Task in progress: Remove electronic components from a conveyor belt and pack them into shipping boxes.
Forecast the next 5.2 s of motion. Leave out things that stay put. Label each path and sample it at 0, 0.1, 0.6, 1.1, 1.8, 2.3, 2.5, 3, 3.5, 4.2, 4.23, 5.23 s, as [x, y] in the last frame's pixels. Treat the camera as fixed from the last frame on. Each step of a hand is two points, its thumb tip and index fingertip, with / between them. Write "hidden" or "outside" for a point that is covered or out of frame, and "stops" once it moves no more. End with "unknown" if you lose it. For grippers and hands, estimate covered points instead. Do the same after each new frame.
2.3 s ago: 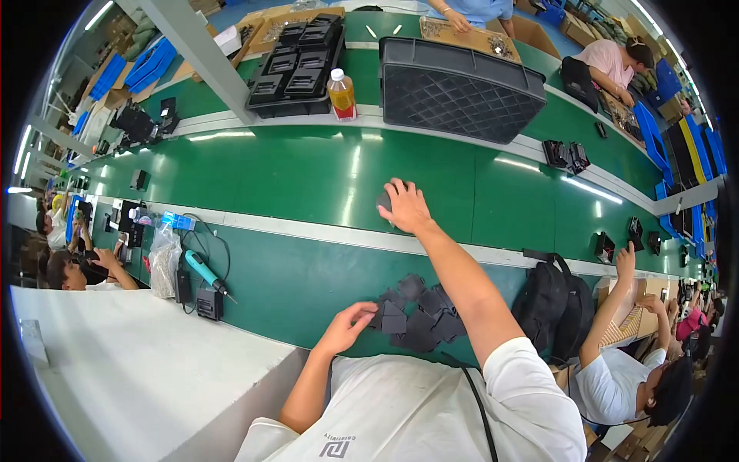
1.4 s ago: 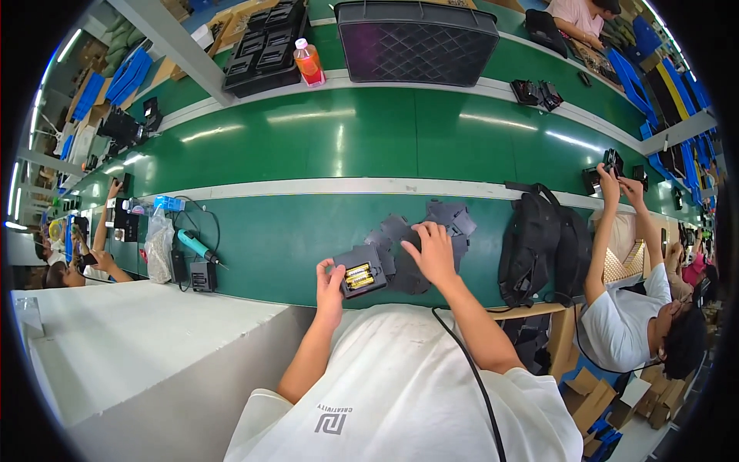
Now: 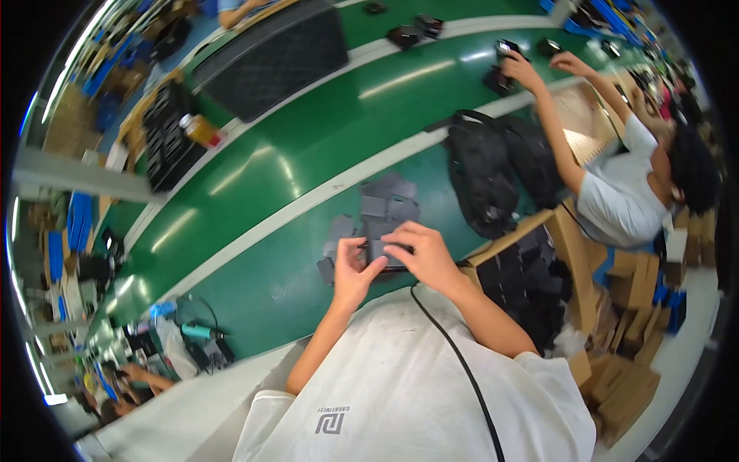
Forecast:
black battery-powered device: [385, 246] [418, 241] [384, 199] [293, 156] [585, 237] stops
bunch of black plastic covers: hidden hidden hidden [505, 309] [508, 309] [505, 322] [506, 323] [507, 323] [505, 328] [507, 330] [506, 330] [510, 310]
left hand: [379, 257]/[363, 240] [376, 265]/[358, 245] [331, 202]/[321, 192] [269, 159]/[253, 155] [494, 311]/[523, 295] [495, 319]/[522, 300] [494, 318]/[520, 301] [493, 316]/[512, 304] [484, 324]/[503, 313] [486, 326]/[504, 315] [487, 324]/[504, 314] [495, 309]/[505, 295]
right hand: [389, 252]/[388, 245] [404, 250]/[405, 230] [511, 287]/[520, 282] [543, 281]/[557, 279] [508, 323]/[525, 308] [496, 345]/[533, 325] [498, 339]/[537, 319] [503, 345]/[535, 317] [497, 347]/[532, 324] [498, 344]/[532, 321] [498, 343]/[531, 320] [509, 322]/[522, 305]

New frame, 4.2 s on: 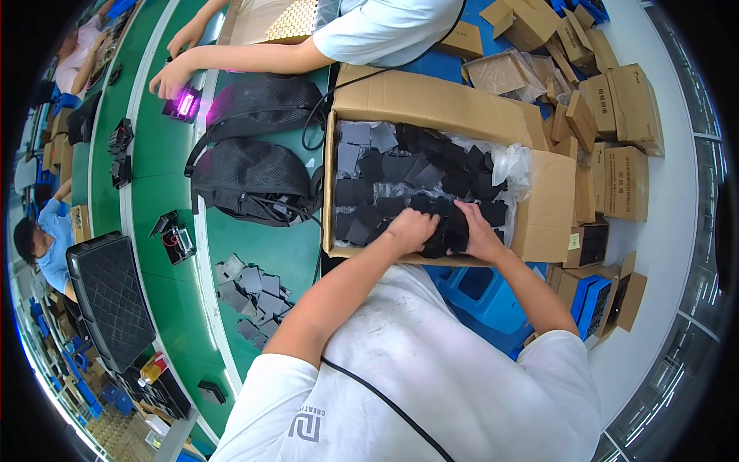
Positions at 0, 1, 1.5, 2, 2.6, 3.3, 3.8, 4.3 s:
black battery-powered device: [174, 238] [174, 238] [174, 238] [174, 238] [174, 238] [205, 360] [228, 370] [241, 371]
bunch of black plastic covers: [445, 229] [425, 215] [387, 153] [231, 305] [250, 338] [249, 347] hidden hidden
left hand: [423, 243]/[429, 216] [410, 232]/[408, 205] [379, 186]/[361, 169] [253, 313]/[237, 302] [265, 332]/[246, 336] [238, 377]/[238, 369] [233, 386]/[221, 373] [251, 374]/[242, 370]
right hand: [450, 248]/[454, 202] [437, 225]/[432, 196] [402, 169]/[388, 134] [247, 292]/[221, 283] [188, 302]/[184, 293] [217, 354]/[203, 351] [244, 356]/[221, 364] [252, 376]/[218, 383]

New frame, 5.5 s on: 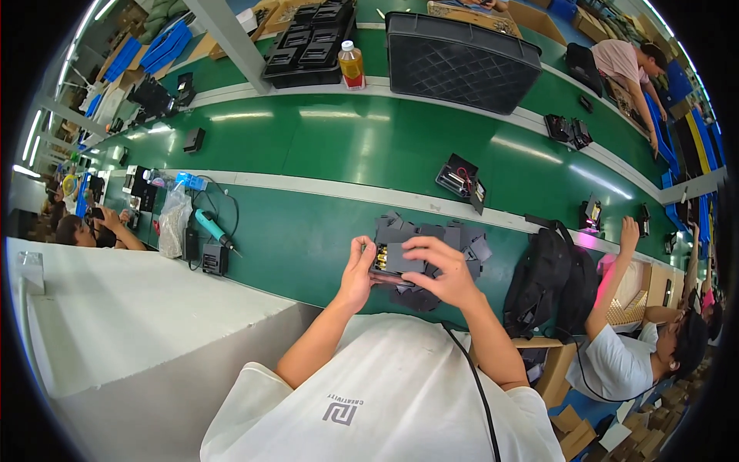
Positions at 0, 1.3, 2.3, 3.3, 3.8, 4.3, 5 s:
black battery-powered device: [395, 259] [355, 163] [316, 143] [243, 139] stops
black battery-powered device: [461, 181] [461, 181] [370, 164] [384, 253] [358, 270] [371, 257] [390, 252]
black plastic battery cover: [403, 258] [354, 167] hidden hidden hidden hidden hidden
black plastic battery cover: hidden hidden hidden hidden [398, 227] [401, 240] [390, 263]
left hand: [370, 244]/[372, 247] [347, 165]/[333, 162] [344, 171]/[332, 151] [379, 267]/[372, 247] [346, 269]/[342, 261] [348, 254]/[350, 253] [370, 245]/[367, 248]
right hand: [412, 271]/[412, 253] [542, 374]/[539, 373] [373, 175]/[372, 145] [391, 247]/[392, 240] [397, 234]/[403, 217] [404, 251]/[410, 237] [404, 280]/[399, 268]

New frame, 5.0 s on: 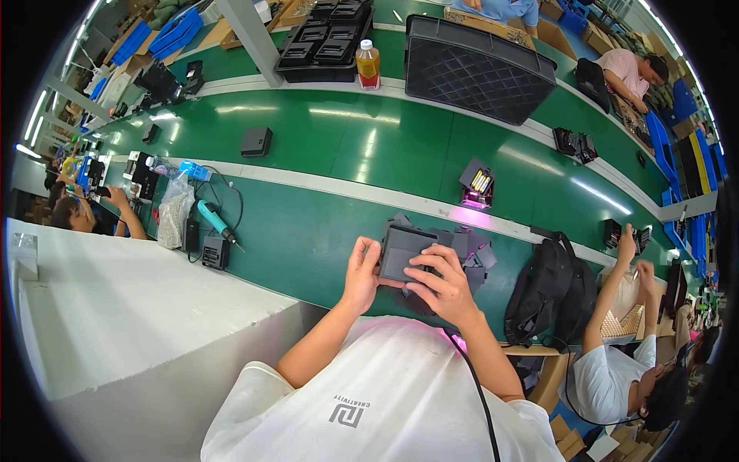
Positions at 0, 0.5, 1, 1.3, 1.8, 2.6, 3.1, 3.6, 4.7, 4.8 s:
black battery-powered device: [406, 254] [418, 228] [382, 152] [388, 141] [299, 134] stops
black battery-powered device: [477, 184] [477, 184] [446, 164] [439, 196] [432, 292] [448, 294] [446, 302] [436, 296] [416, 270] [420, 272]
black plastic battery cover: [402, 264] [407, 258] [369, 165] hidden hidden hidden hidden hidden hidden hidden
left hand: [381, 246]/[377, 248] [393, 250]/[383, 243] [364, 169]/[348, 164] [371, 176]/[367, 161] [378, 258]/[397, 244] [395, 261]/[392, 261] [407, 283]/[401, 276] [401, 283]/[396, 278] [380, 261]/[379, 257] [384, 262]/[383, 258]
right hand: [415, 283]/[411, 270] [416, 255]/[427, 224] [423, 185]/[444, 171] [411, 233]/[419, 209] [425, 302]/[411, 281] [431, 296]/[447, 251] [423, 282]/[438, 254] [419, 276]/[430, 267] [457, 265]/[458, 254] [460, 276]/[464, 266]

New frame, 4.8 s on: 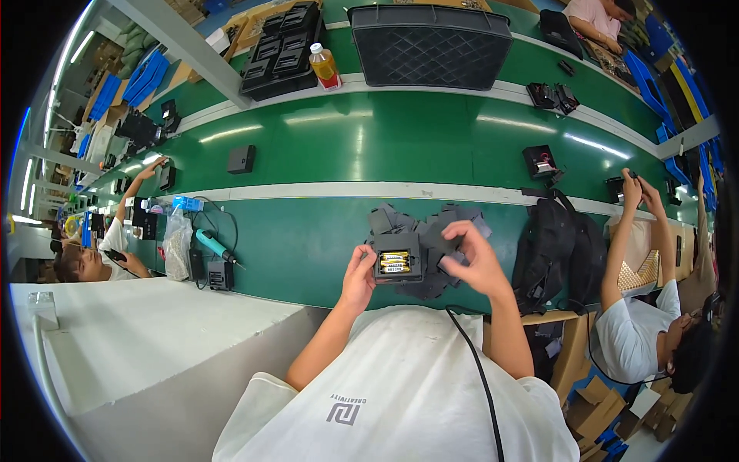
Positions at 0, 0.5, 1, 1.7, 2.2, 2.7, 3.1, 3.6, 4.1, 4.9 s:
black battery-powered device: [397, 258] [414, 269] [419, 273] [416, 213] [384, 132] [365, 120] [239, 176] stops
black battery-powered device: [540, 162] [540, 162] [540, 162] [540, 162] [481, 135] [449, 119] [432, 140] [410, 240] [417, 263] [418, 260]
black plastic battery cover: [438, 237] [412, 268] [409, 274] [401, 245] [377, 171] hidden hidden hidden hidden hidden
left hand: [372, 254]/[371, 251] [391, 261]/[389, 255] [392, 263]/[381, 259] [388, 234]/[376, 233] [368, 166]/[358, 166] [378, 172]/[365, 144] [405, 215]/[391, 168] [408, 261]/[402, 236] [403, 265]/[398, 241] [393, 264]/[394, 248]
right hand: [446, 255]/[449, 244] [417, 286]/[411, 273] [417, 269]/[430, 227] [462, 213]/[481, 191] [478, 168]/[503, 145] [445, 156]/[465, 132] [444, 167]/[453, 161] [416, 259]/[432, 212] [403, 288]/[415, 226] [410, 245]/[418, 241]

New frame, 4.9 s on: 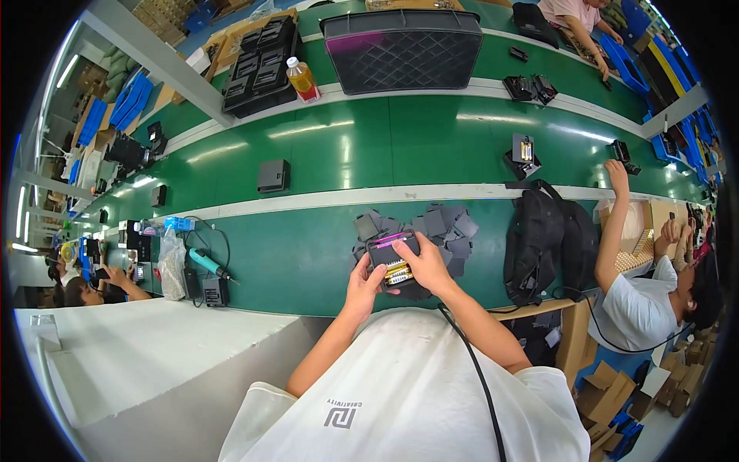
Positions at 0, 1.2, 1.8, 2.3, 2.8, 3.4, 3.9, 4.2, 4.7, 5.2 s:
black battery-powered device: [394, 258] [376, 246] [383, 248] [387, 251] [390, 252] [396, 255] [372, 216] [332, 166] [318, 161] [299, 164]
black battery-powered device: [522, 156] [522, 156] [522, 156] [522, 156] [522, 156] [522, 156] [522, 156] [360, 124] [355, 127] [382, 172]
black plastic battery cover: hidden [443, 221] [416, 241] [397, 257] [401, 260] [403, 264] [384, 236] [339, 179] hidden hidden
left hand: [382, 268]/[382, 252] [365, 259]/[357, 246] [358, 249]/[359, 247] [367, 251]/[364, 248] [384, 275]/[370, 253] [386, 275]/[372, 259] [368, 239]/[352, 231] [330, 184]/[321, 185] [334, 184]/[320, 158] [417, 250]/[388, 202]
right hand: [397, 247]/[405, 242] [443, 227]/[440, 211] [437, 239]/[429, 224] [416, 255]/[406, 243] [419, 258]/[407, 246] [409, 257]/[414, 223] [394, 207]/[392, 197] [378, 174]/[389, 138] [375, 182]/[399, 141] [396, 199]/[426, 181]

